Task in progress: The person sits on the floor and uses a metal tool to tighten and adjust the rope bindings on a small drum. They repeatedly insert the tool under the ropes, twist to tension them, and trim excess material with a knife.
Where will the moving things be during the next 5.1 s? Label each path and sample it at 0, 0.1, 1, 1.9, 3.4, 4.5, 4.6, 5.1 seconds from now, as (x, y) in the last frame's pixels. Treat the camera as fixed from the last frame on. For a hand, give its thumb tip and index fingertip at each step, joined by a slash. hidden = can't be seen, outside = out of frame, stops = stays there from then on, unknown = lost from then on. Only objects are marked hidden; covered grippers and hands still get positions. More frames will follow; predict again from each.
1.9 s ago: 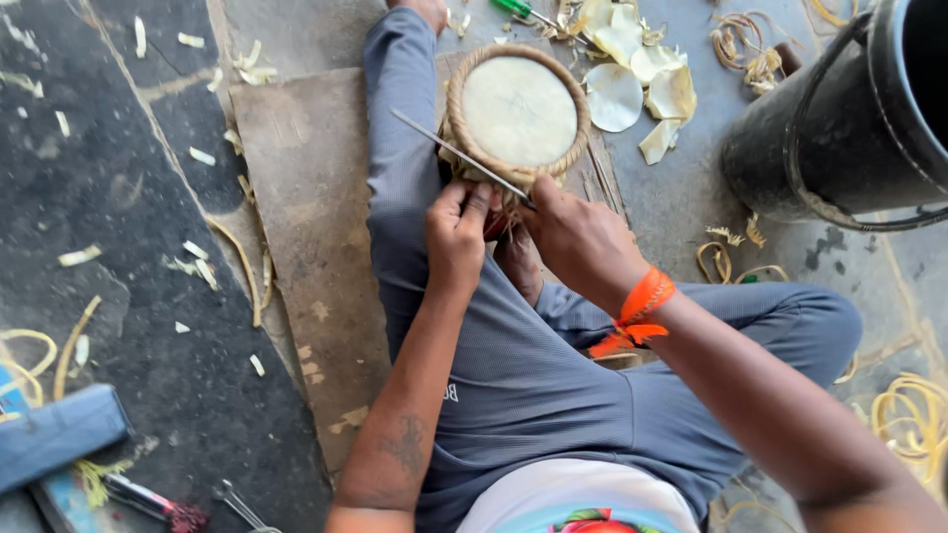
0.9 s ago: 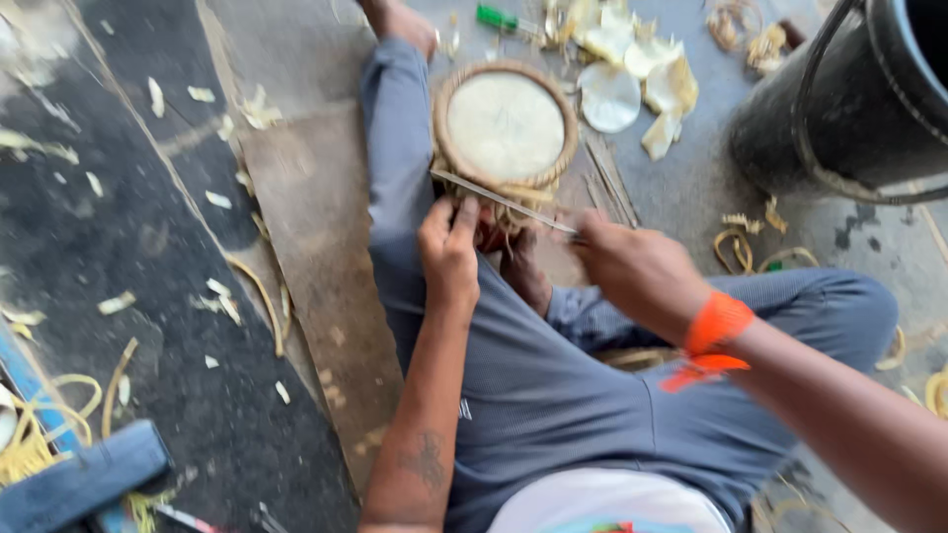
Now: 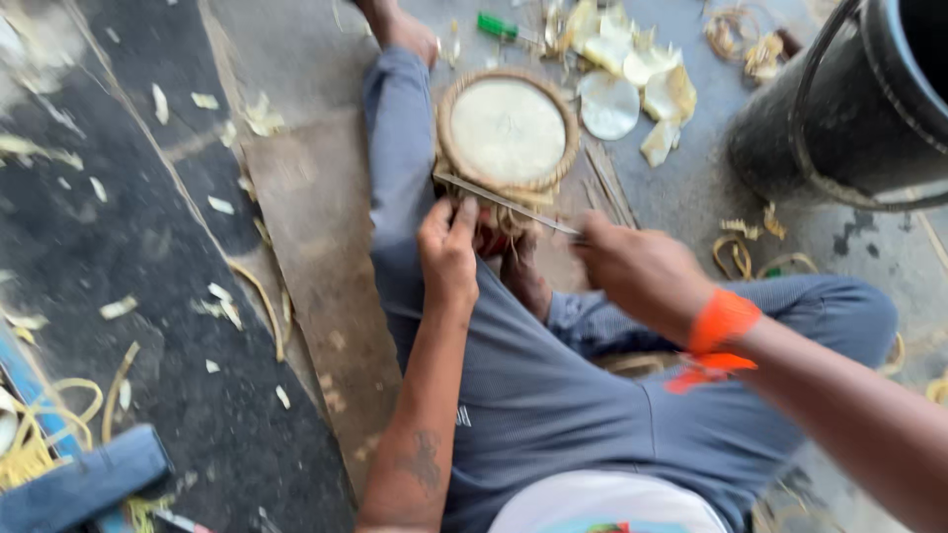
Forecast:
small rope-laced drum: (505, 145) (506, 136) (521, 154) (489, 144) (491, 147) (488, 147) (490, 149) (484, 135)
long knife with wooden handle: (539, 218) (567, 225) (581, 231) (544, 246) (521, 237) (486, 217) (532, 241) (506, 266)
left hand: (469, 197)/(480, 201) (474, 191)/(485, 208) (517, 224)/(507, 234) (486, 221)/(493, 226) (470, 223)/(483, 228) (464, 226)/(474, 232) (466, 230)/(475, 239) (375, 235)/(396, 251)
right hand: (577, 251)/(593, 236) (594, 258)/(612, 249) (608, 274)/(625, 261) (576, 272)/(585, 253) (557, 262)/(571, 253) (526, 253)/(532, 228) (552, 261)/(569, 245) (550, 287)/(561, 268)

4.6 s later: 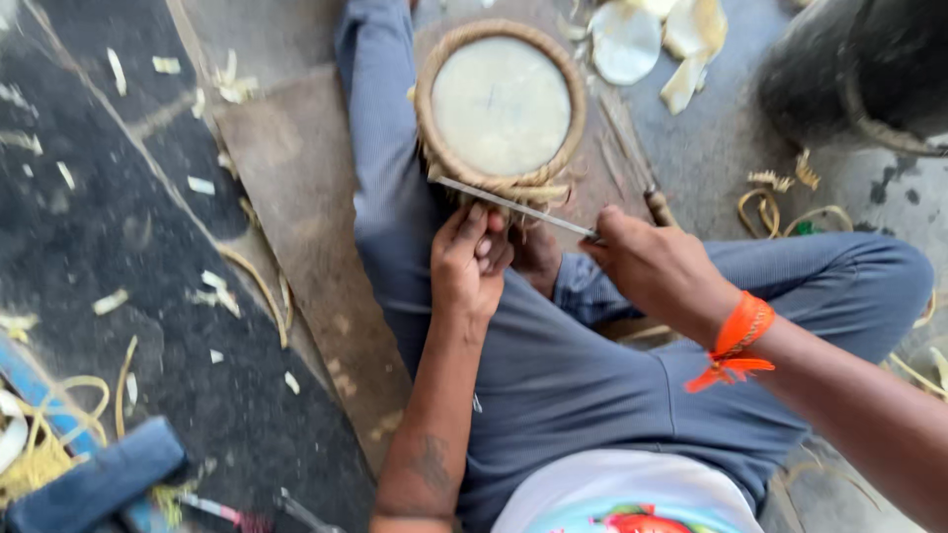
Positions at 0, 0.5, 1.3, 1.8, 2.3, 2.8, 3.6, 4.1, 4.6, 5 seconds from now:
small rope-laced drum: (499, 118) (491, 103) (508, 102) (535, 89) (495, 81) (502, 64) (483, 73) (476, 64) (460, 68) (471, 87)
long knife with wooden handle: (551, 219) (522, 253) (652, 152) (601, 79) (611, 4) (557, 93) (539, 141) (519, 151) (506, 130) (611, 111)
left hand: (477, 209)/(488, 219) (374, 232)/(400, 246) (527, 188)/(506, 193) (534, 171)/(519, 143) (547, 145)/(524, 130) (498, 99)/(468, 104) (498, 98)/(462, 92) (526, 111)/(461, 102) (514, 101)/(465, 108) (535, 119)/(501, 117)
right hand: (574, 242)/(594, 223) (571, 276)/(584, 254) (651, 217)/(640, 226) (566, 173)/(588, 167) (572, 91)/(584, 95) (541, 164)/(544, 165) (597, 205)/(578, 157) (571, 202)/(557, 160) (567, 186)/(555, 143) (630, 123)/(608, 87)

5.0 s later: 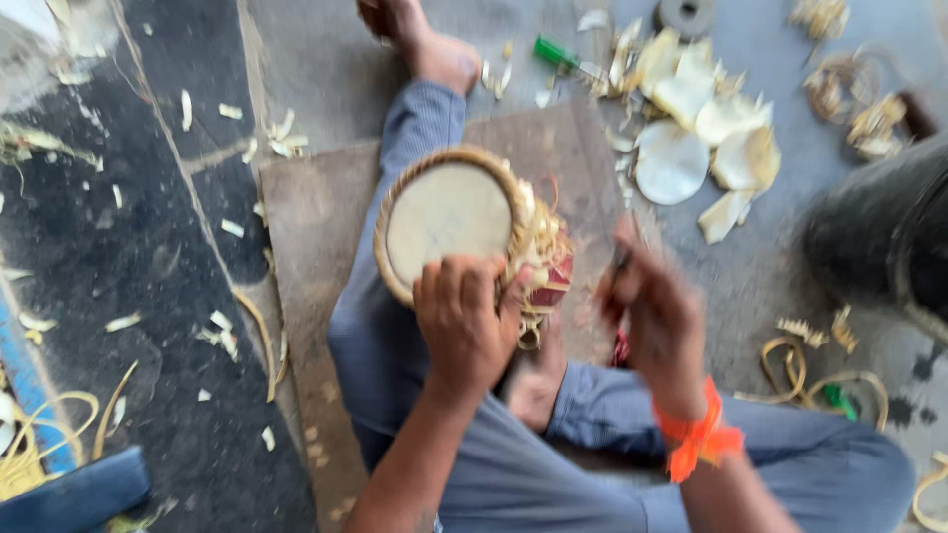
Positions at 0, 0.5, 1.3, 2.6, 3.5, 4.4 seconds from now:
small rope-laced drum: (468, 237) (488, 231) (482, 205) (484, 213) (490, 210) (500, 204)
long knife with wooden handle: (619, 259) (562, 283) (555, 222) (558, 237) (570, 260) (545, 226)
left hand: (533, 262)/(500, 256) (565, 265)/(523, 245) (586, 238)/(529, 224) (593, 246)/(534, 238) (594, 255)/(526, 244) (564, 226)/(533, 230)
right hand: (635, 277)/(621, 234) (594, 339)/(592, 296) (605, 287)/(600, 244) (593, 299)/(589, 249) (599, 311)/(600, 266) (585, 267)/(584, 218)

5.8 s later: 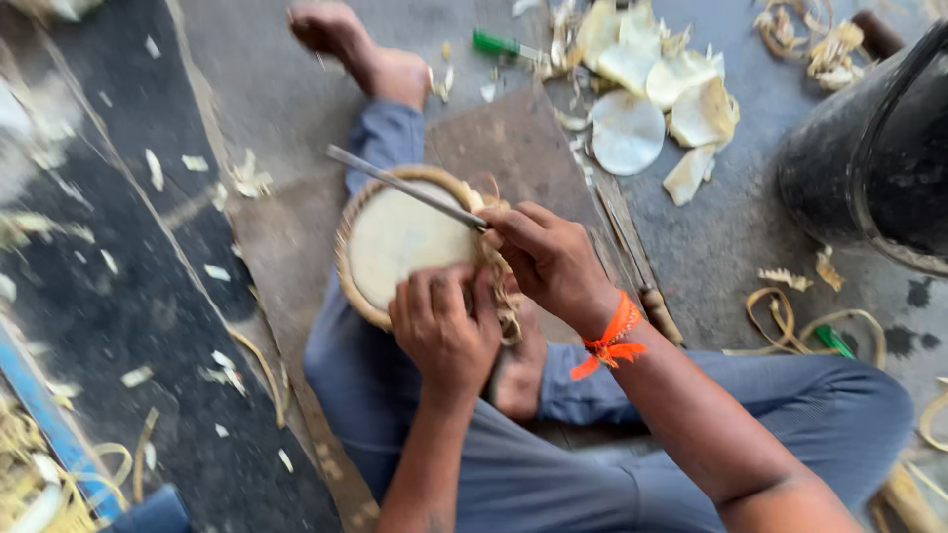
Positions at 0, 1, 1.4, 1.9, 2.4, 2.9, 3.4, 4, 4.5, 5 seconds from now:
small rope-laced drum: (419, 252) (414, 247) (419, 251) (419, 248) (422, 253) (424, 263) (421, 263) (437, 278) (447, 256) (449, 296)
long knife with wooden handle: (441, 206) (453, 238) (469, 257) (520, 265) (443, 240) (507, 269) (488, 260) (535, 213) (620, 237) (607, 254)
left hand: (488, 269)/(469, 277) (480, 269)/(458, 278) (479, 273)/(457, 279) (476, 267)/(457, 274) (477, 272)/(455, 282) (479, 272)/(459, 280) (474, 271)/(453, 282) (479, 285)/(457, 294) (484, 237)/(447, 256) (439, 313)/(419, 319)
right hand: (517, 248)/(497, 217) (516, 286)/(494, 241) (523, 293)/(506, 253) (548, 295)/(535, 252) (511, 277)/(492, 238) (542, 299)/(527, 257) (543, 291)/(524, 249) (565, 231)/(546, 229) (622, 295)/(610, 268) (602, 321)/(594, 284)

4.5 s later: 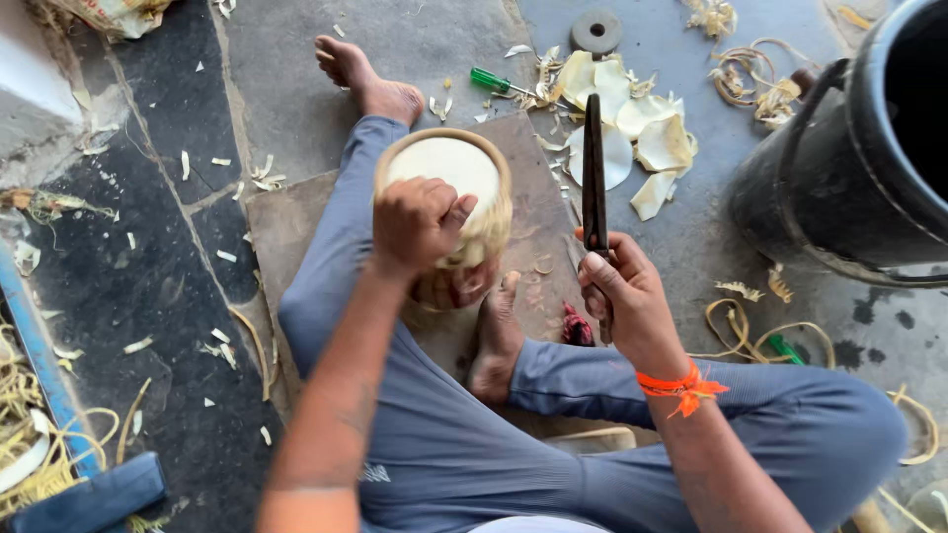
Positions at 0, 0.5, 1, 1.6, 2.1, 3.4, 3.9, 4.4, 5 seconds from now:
small rope-laced drum: (444, 210) (459, 223) (465, 214) (474, 210) (479, 202) (478, 201) (493, 203) (488, 210) (485, 202)
long knife with wooden handle: (594, 207) (571, 228) (472, 323) (412, 337) (396, 329) (398, 321) (375, 313) (406, 335) (641, 232)
short tan hide strip: hidden hidden hidden hidden hidden (428, 316) (430, 316) (420, 318) (273, 370)
left hand: (478, 195)/(444, 212) (431, 249)/(413, 257) (441, 310)/(422, 325) (436, 319)/(423, 321) (430, 318)/(420, 320) (405, 320)/(410, 325) (410, 331)/(426, 339) (396, 325)/(420, 343) (265, 365)/(239, 349)
right hand: (592, 257)/(584, 237) (573, 277)/(569, 249) (529, 357)/(517, 314) (499, 355)/(472, 315) (481, 346)/(458, 315) (471, 337)/(461, 314) (449, 331)/(447, 316) (468, 353)/(460, 335) (651, 253)/(664, 227)

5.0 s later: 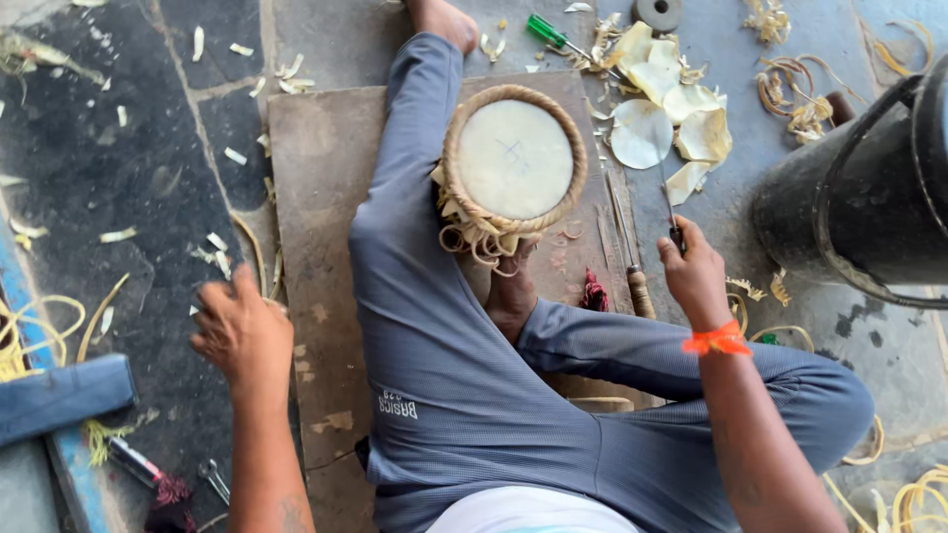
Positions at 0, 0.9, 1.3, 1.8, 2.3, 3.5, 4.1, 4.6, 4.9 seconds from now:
small rope-laced drum: (511, 172) (484, 178) (458, 163) (434, 153) (441, 146) (430, 143) (452, 159) (472, 143) (486, 135)
metal awl with wooden handle: (633, 262) (633, 262) (636, 245) (688, 207) (616, 228) (569, 182) (543, 179) (553, 203) (556, 223)
short tan hide strip: (273, 305) (266, 277) stops
left hand: (274, 293)/(249, 270) (487, 228)/(464, 206) (529, 213)/(499, 197) (516, 171)/(491, 154) (501, 147)/(494, 118) (484, 135)/(473, 112) (524, 172)/(520, 148) (500, 215)/(488, 207) (487, 216)/(479, 207)
right hand: (663, 238)/(674, 217) (652, 249)/(663, 228) (621, 276)/(635, 265) (643, 285)/(643, 256) (596, 297)/(590, 262) (563, 256)/(562, 222) (544, 246)/(526, 233) (544, 244)/(521, 255) (547, 249)/(524, 260)

